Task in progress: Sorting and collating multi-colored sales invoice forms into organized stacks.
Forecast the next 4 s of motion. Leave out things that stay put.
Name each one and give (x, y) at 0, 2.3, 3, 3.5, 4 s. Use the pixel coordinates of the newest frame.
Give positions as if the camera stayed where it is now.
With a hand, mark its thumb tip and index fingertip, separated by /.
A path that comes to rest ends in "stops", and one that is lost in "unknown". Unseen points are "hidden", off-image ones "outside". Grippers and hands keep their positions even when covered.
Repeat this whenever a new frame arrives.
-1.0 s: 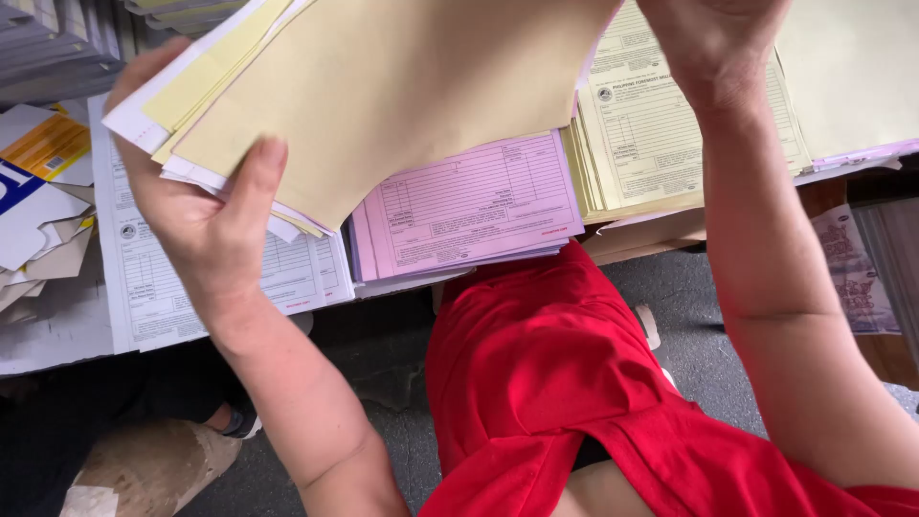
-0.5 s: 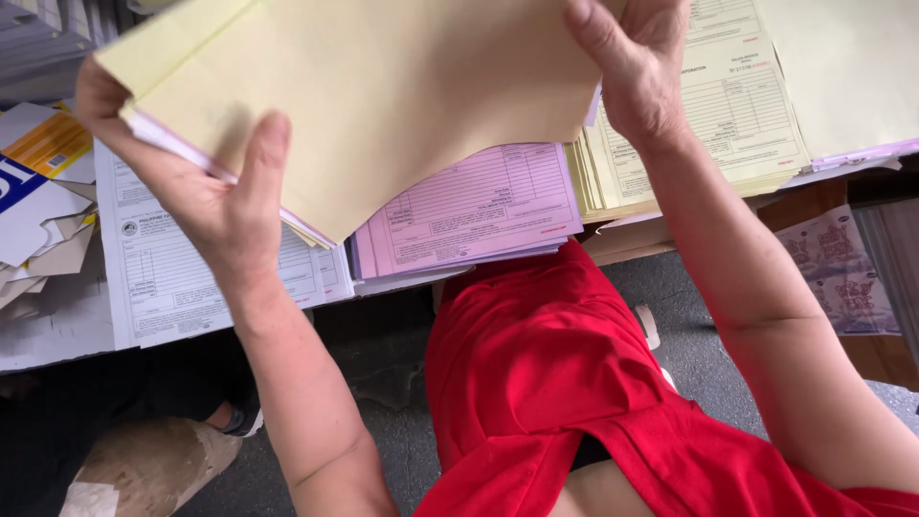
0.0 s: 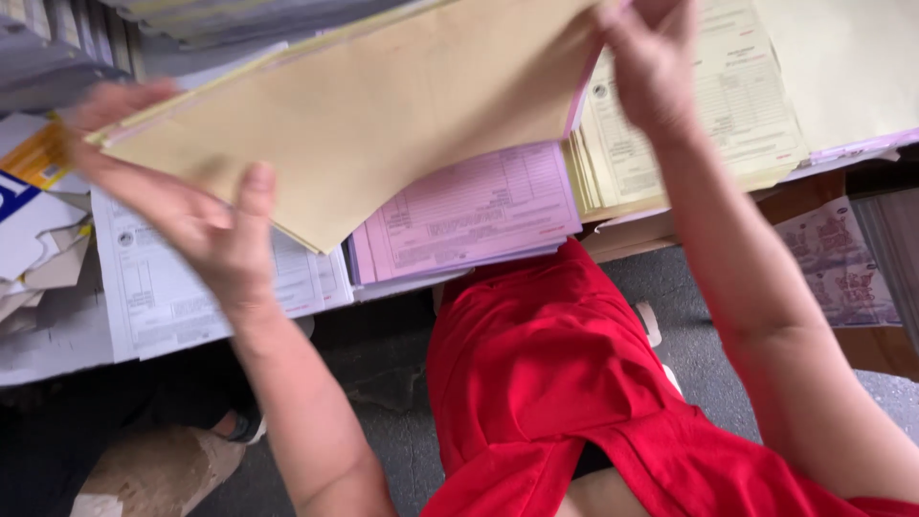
white invoice sheet: (179, 273) (179, 273) (179, 273) (179, 273) (36, 298)
left hand: (287, 165)/(140, 122) (248, 321)/(233, 296) (185, 404)/(175, 416) (186, 410)/(159, 394) (115, 446)/(128, 455)
right hand: (592, 14)/outside (399, 61)/(405, 58) (204, 365)/(203, 350) (213, 399)/(216, 365) (239, 350)/(223, 322)

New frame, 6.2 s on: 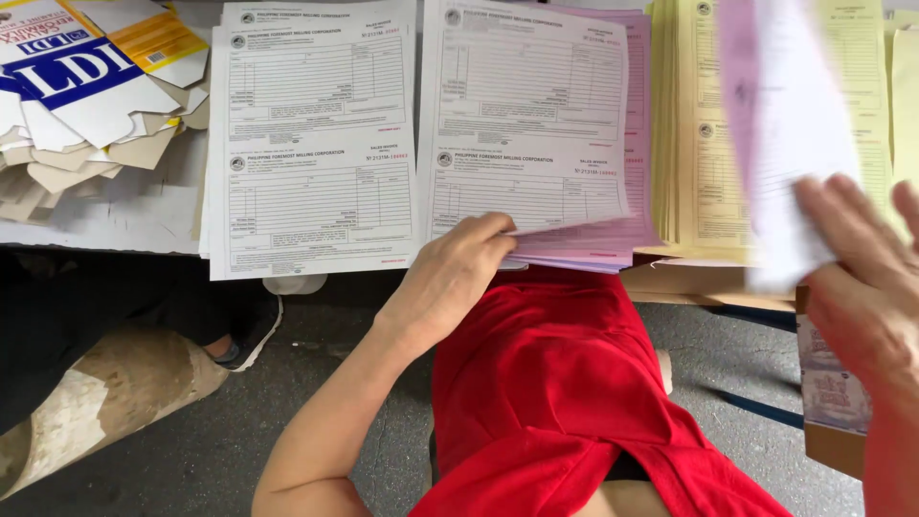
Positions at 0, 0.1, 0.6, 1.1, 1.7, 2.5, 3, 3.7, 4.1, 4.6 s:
white invoice sheet: (797, 129) (801, 119) (790, 151) (748, 82) hidden hidden hidden hidden hidden hidden
white invoice sheet: (528, 129) (530, 145) (538, 132) (555, 145) (665, 134) (804, 121) hidden hidden hidden hidden
white invoice sheet: (316, 146) (316, 146) (316, 146) (316, 146) (316, 146) (352, 95) (516, 147) (542, 133) (561, 123) outside
pink invoice sheet: (740, 93) (765, 109) (918, 199) (805, 137) hidden hidden hidden hidden hidden hidden
pink invoice sheet: (639, 158) (639, 158) (593, 177) (617, 271) (784, 94) outside hidden hidden hidden hidden
yellow invoice sheet: (718, 144) (725, 157) (761, 225) (754, 107) hidden hidden hidden hidden hidden hidden
bundle of collated forms: hidden hidden hidden hidden (827, 111) (814, 165) (870, 178) (600, 162) (608, 150) outside
left hand: (498, 259)/(508, 243) (507, 250)/(507, 241) (510, 244)/(503, 231) (519, 260)/(540, 245) (322, 261)/(326, 232) (406, 217)/(437, 187) (523, 264)/(521, 259) (524, 283)/(531, 252) (536, 240)/(538, 224) (547, 271)/(576, 212)
right hand: (799, 266)/(797, 258) (766, 291)/(786, 260) (772, 293)/(768, 254) (699, 202)/(684, 157) (752, 142)/(762, 89) (804, 242)/(812, 233) (863, 169)/(867, 134) (532, 285)/(536, 235) (556, 247)/(550, 216) (897, 212)/(879, 204)

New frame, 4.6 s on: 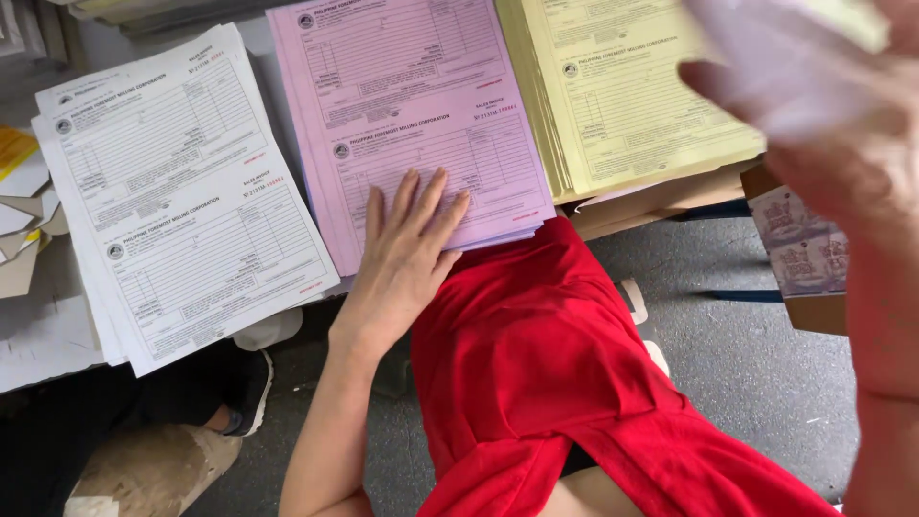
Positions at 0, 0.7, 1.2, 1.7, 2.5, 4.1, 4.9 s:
white invoice sheet: (790, 57) outside hidden hidden hidden hidden hidden
white invoice sheet: (187, 215) (187, 215) (175, 201) (174, 225) (186, 167) (565, 82) hidden
bundle of collated forms: (790, 57) (678, 39) (696, 65) (675, 48) (681, 49) (608, 84) (686, 2)
left hand: (458, 258)/(461, 193) (234, 340)/(215, 303) (216, 343)/(199, 335) (221, 356)/(203, 319) (279, 261)/(292, 228) (594, 196)/(601, 175) (626, 52)/outside
right hand: (748, 92)/(727, 91) (738, 137)/(729, 146) (736, 121)/(741, 101) (722, 115)/(728, 99) (732, 111)/(741, 96) (676, 172)/(644, 146) unknown

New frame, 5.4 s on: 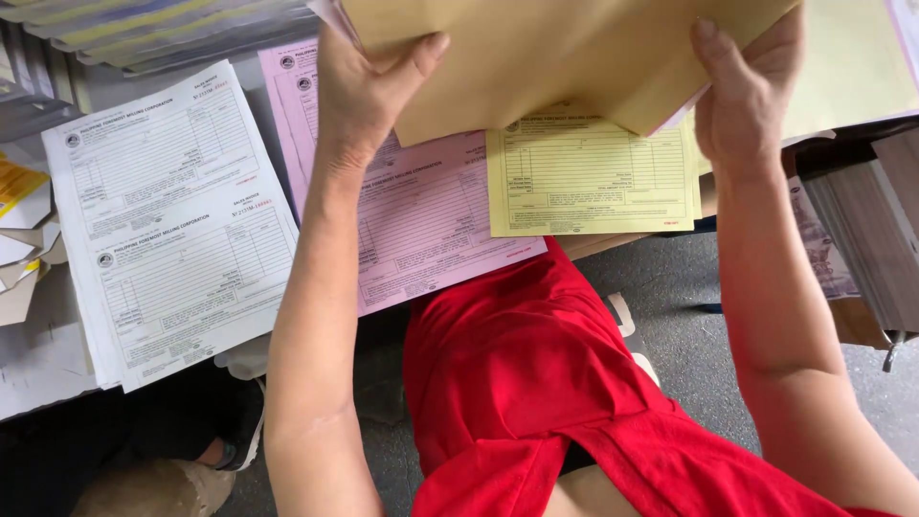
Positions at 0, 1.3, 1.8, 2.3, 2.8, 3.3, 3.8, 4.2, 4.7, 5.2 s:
bundle of collated forms: (560, 57) (705, 33) stops
white invoice sheet: (179, 230) (179, 230) (179, 230) (179, 230) (196, 242) (359, 149) (348, 156) (395, 159) (407, 168) hidden
white invoice sheet: hidden hidden hidden hidden (156, 337) (143, 270) (167, 263) (179, 259) (30, 292) (240, 211)
pink invoice sheet: (416, 208) (416, 208) (416, 208) (416, 208) (416, 208) (416, 208) (416, 208) (416, 208) (347, 259) (483, 118)
right hand: (716, 22)/outside (641, 136)/(657, 84) (292, 322)/(246, 284) (244, 388)/(217, 366) (205, 204)/(200, 189) (423, 258)/(348, 260) (438, 205)/(412, 223) (454, 240)/(408, 245) (416, 273)/(426, 257) (550, 74)/(543, 56)

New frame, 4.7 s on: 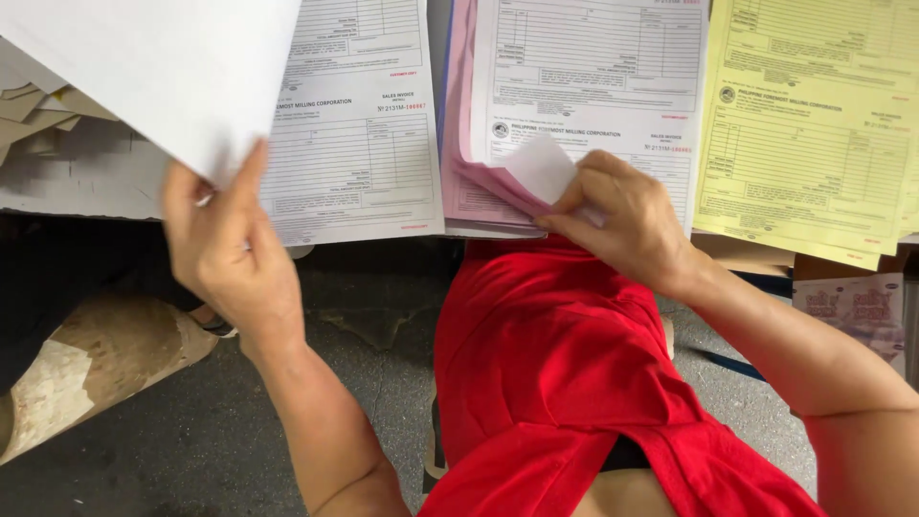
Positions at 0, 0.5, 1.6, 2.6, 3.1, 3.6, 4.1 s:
white invoice sheet: (179, 65) (417, 75) (456, 73) (723, 94) (843, 103) (805, 59) hidden
white invoice sheet: (352, 122) (352, 122) (352, 122) (228, 57) (451, 64) (447, 57) (688, 73)
pink invoice sheet: (495, 180) (739, 89) hidden hidden hidden hidden hidden
bundle of collated forms: hidden hidden outside (879, 139) (849, 140) (813, 142) hidden
left hand: (246, 181)/(247, 146) (453, 211)/(473, 195) (478, 215)/(491, 206) (209, 189)/(206, 167) (483, 233)/(518, 196) (479, 196)/(476, 190) (702, 207)/(738, 181)
right hand: (547, 223)/(563, 212) (848, 72)/(856, 46) (847, 147)/(842, 107) outside (806, 215)/(809, 203) (826, 209)/(836, 187) outside

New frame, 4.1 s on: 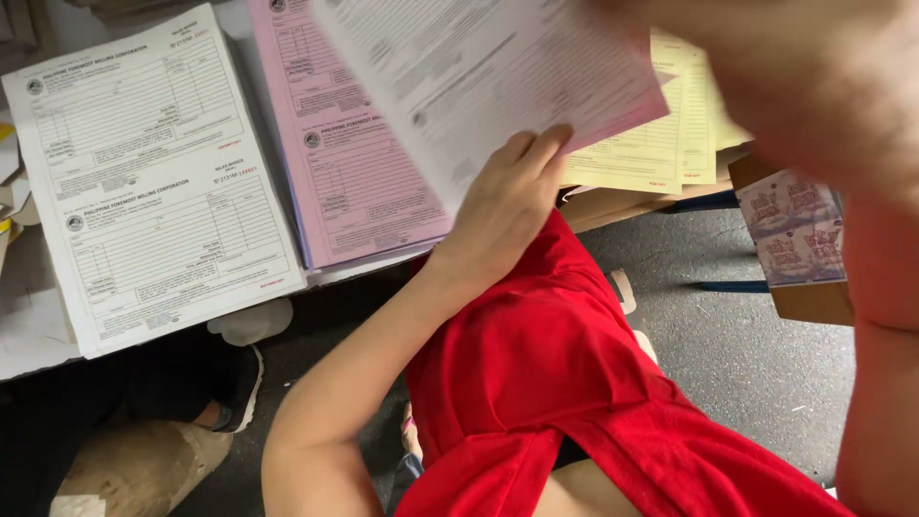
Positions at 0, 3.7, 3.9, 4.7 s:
bundle of collated forms: hidden hidden (828, 20) (789, 10)
left hand: (547, 185)/(563, 152) (415, 165)/(421, 148) (415, 167)/(420, 152) (394, 196)/(380, 174)

